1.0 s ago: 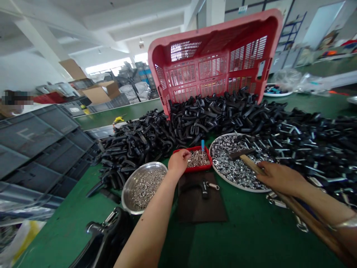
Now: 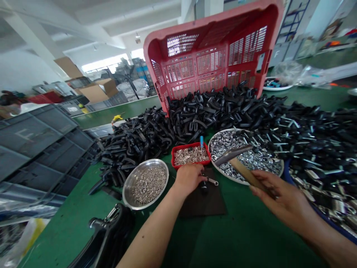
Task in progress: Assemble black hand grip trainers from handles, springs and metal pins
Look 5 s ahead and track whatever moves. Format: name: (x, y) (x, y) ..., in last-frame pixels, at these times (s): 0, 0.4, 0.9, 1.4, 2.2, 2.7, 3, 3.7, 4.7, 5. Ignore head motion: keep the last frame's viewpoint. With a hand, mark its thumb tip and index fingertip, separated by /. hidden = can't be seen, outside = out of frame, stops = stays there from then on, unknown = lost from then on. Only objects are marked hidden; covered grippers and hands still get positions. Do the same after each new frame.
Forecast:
wooden-handled hammer: (259, 186) (237, 182) (249, 168) (264, 166) stops
black hand grip trainer with spring: (204, 182) (201, 183) (200, 180) (210, 174) (206, 178) (201, 178) (200, 179) (204, 185) stops
black plastic handle: hidden hidden hidden hidden (161, 128) (187, 174) (188, 175) (194, 181) (195, 178) (197, 177)
left hand: (207, 179)/(204, 171) (209, 193)/(198, 176) (208, 192)/(196, 175) (216, 183)/(202, 170) (166, 137)/(159, 128) (187, 171)/(195, 174) (186, 170)/(195, 176) (192, 176)/(201, 182) (216, 195)/(197, 175) (217, 199)/(195, 167)
right hand: (254, 188)/(251, 174) (237, 186)/(223, 173) (246, 169)/(240, 159) (208, 160)/(206, 162) (203, 165)/(205, 167) (197, 172)/(203, 172) (198, 170)/(204, 172) (199, 181)/(204, 188) (196, 180)/(197, 182) (201, 171)/(199, 179)

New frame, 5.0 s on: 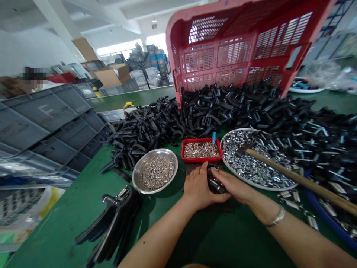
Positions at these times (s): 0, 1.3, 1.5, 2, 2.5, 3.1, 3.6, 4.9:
black hand grip trainer with spring: (215, 181) (207, 183) (207, 183) (207, 183) (207, 183) (207, 183) (210, 183) (211, 180)
black plastic handle: (209, 172) (197, 173) (197, 173) (197, 173) (197, 173) hidden hidden hidden
left hand: (228, 196)/(207, 162) (207, 145)/(206, 146) (206, 146)/(206, 146) (207, 153)/(205, 152) (206, 149)/(205, 149) (203, 162)/(206, 160) (204, 173)/(208, 170) (217, 187)/(208, 182)
right hand: (214, 166)/(209, 174) (209, 144)/(208, 145) (208, 145)/(209, 146) (214, 144)/(213, 145) (226, 174)/(223, 174) (222, 174)/(219, 177) (222, 174)/(218, 173) (223, 181)/(219, 176)

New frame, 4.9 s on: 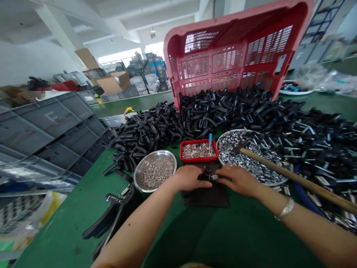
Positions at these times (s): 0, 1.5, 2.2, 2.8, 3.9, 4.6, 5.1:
black hand grip trainer with spring: (207, 177) (200, 181) (200, 182) (200, 181) (195, 186) (195, 186) (204, 178)
blue-handled pick tool: (210, 141) (216, 159) (219, 163) (222, 160) (202, 142) stops
left hand: (212, 182)/(204, 179) (198, 170)/(193, 164) (198, 170)/(193, 164) (197, 170)/(192, 163) (161, 165)/(162, 168) (160, 162)/(161, 163) (198, 173)/(198, 174)
right hand: (218, 177)/(214, 173) (209, 162)/(212, 159) (208, 167)/(212, 165) (211, 161)/(216, 159) (166, 164)/(166, 164) (164, 165)/(165, 165) (212, 166)/(210, 165)

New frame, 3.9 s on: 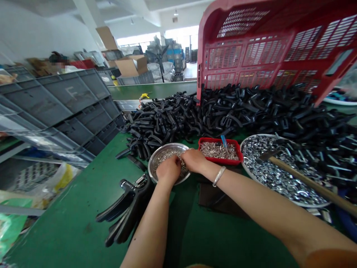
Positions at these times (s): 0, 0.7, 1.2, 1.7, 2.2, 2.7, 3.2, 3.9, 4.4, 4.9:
black hand grip trainer with spring: (216, 192) (216, 192) (227, 184) (228, 185) (227, 185) (224, 190) (220, 189) (221, 187) (226, 185) (227, 185)
left hand: (180, 161)/(179, 163) (179, 157)/(179, 158) (222, 178)/(221, 178) (219, 177)/(218, 176) (221, 176)/(220, 177) (229, 178)/(226, 183) (218, 174)/(219, 171) (216, 178)/(217, 177) (224, 177)/(226, 175) (224, 178)/(225, 178)
right hand: (185, 160)/(184, 160) (183, 161)/(184, 161) (239, 172)/(235, 170) (241, 175)/(236, 172) (241, 179)/(232, 173) (230, 180)/(228, 179) (230, 182)/(227, 181) (234, 188)/(225, 183) (236, 195)/(227, 183) (237, 195)/(228, 184)

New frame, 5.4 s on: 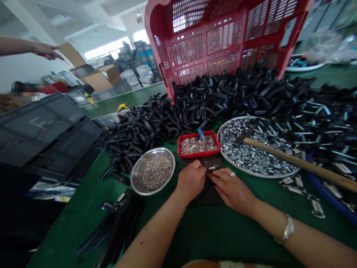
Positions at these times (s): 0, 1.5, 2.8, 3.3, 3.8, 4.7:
wooden-handled hammer: (282, 156) (265, 171) (232, 182) (257, 173) (263, 159) hidden
black hand grip trainer with spring: (208, 177) (206, 173) (203, 179) (202, 178) (101, 223) (95, 218)
stack of black hand grip trainers: (113, 223) (113, 223) (113, 223) (113, 223) (113, 223) (106, 234)
left hand: (205, 172)/(205, 174) (207, 189)/(208, 174) (204, 189)/(196, 170) (208, 194)/(197, 169) (101, 242)/(90, 213) (79, 229)/(108, 225)
right hand: (218, 185)/(207, 176) (276, 188)/(262, 164) (255, 190)/(239, 171) (277, 182)/(266, 163) (222, 195)/(217, 182) (92, 236)/(102, 229)

